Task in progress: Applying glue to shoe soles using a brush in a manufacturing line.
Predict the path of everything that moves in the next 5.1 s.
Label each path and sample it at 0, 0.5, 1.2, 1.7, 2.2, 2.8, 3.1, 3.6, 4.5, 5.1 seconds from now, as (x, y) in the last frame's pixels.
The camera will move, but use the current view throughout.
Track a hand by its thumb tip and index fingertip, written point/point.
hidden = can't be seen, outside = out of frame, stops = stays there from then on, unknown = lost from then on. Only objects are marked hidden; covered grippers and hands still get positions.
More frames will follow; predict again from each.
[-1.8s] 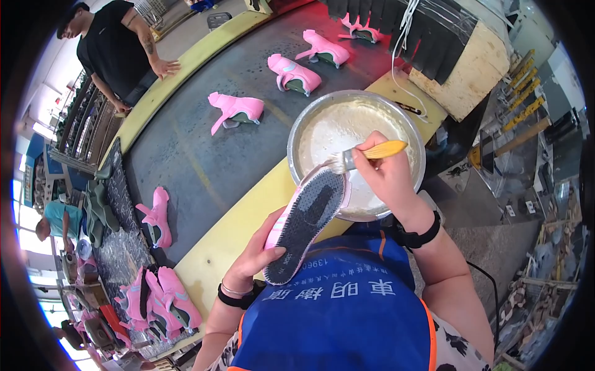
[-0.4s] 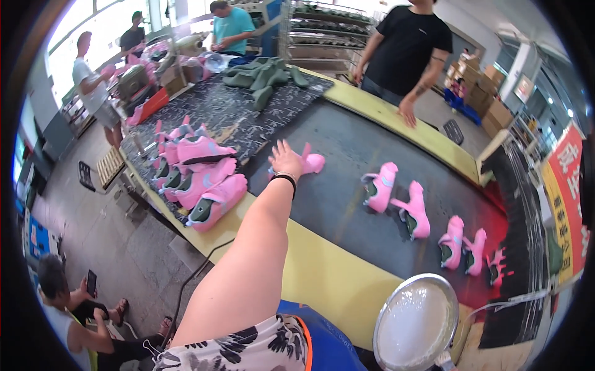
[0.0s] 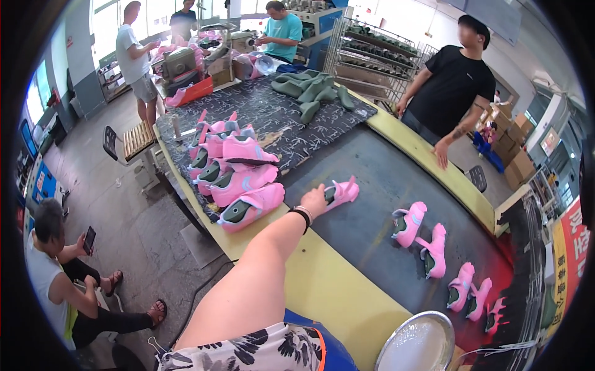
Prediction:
pink shoe with dark sole: (338, 194) (346, 254) (352, 261) (351, 261) (350, 261) (349, 260) (349, 259) (348, 259) (347, 258) (351, 293)
left hand: (326, 203)/(322, 192) (336, 249)/(333, 254) (341, 280)/(351, 251) (337, 278)/(341, 246) (337, 278)/(342, 247) (333, 277)/(342, 247) (334, 277)/(341, 246) (333, 276)/(341, 246) (332, 275)/(339, 245) (327, 307)/(349, 281)
right hand: outside outside/(453, 370) outside/(448, 369) outside/(444, 369) outside/(441, 370) outside/(438, 369) outside/(440, 367) (428, 370)/(437, 366) (426, 370)/(435, 365) (424, 367)/(434, 363)

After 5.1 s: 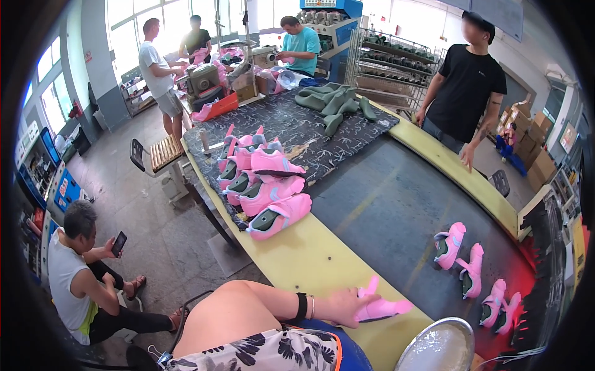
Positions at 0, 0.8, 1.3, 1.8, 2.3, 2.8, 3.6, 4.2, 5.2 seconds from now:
pink shoe with dark sole: (379, 307) (412, 359) (419, 370) outside outside outside outside (428, 370) (430, 366)
left hand: (355, 322)/(378, 295) (402, 360)/(413, 342) (419, 367)/(420, 356) (425, 370)/(424, 363) outside outside outside/(424, 368) outside/(430, 355) (420, 370)/(432, 351)

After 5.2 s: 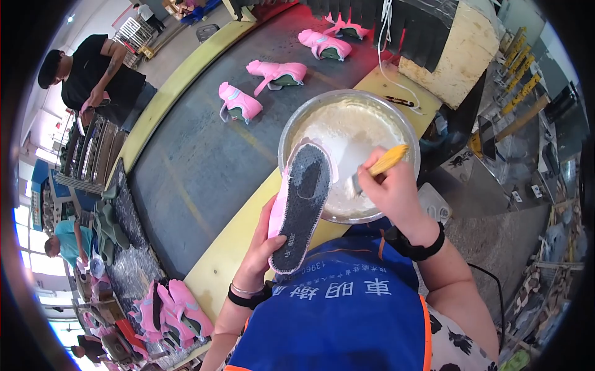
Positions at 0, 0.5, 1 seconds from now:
pink shoe with dark sole: (300, 207) (311, 228) (224, 173)
yellow-handled glue brush: (377, 168) (365, 148) (423, 146)
left hand: (286, 238)/(287, 195) (282, 251)/(303, 213) (220, 176)/(227, 172)
right hand: (356, 171)/(366, 174) (348, 158)/(352, 153) (413, 141)/(417, 143)

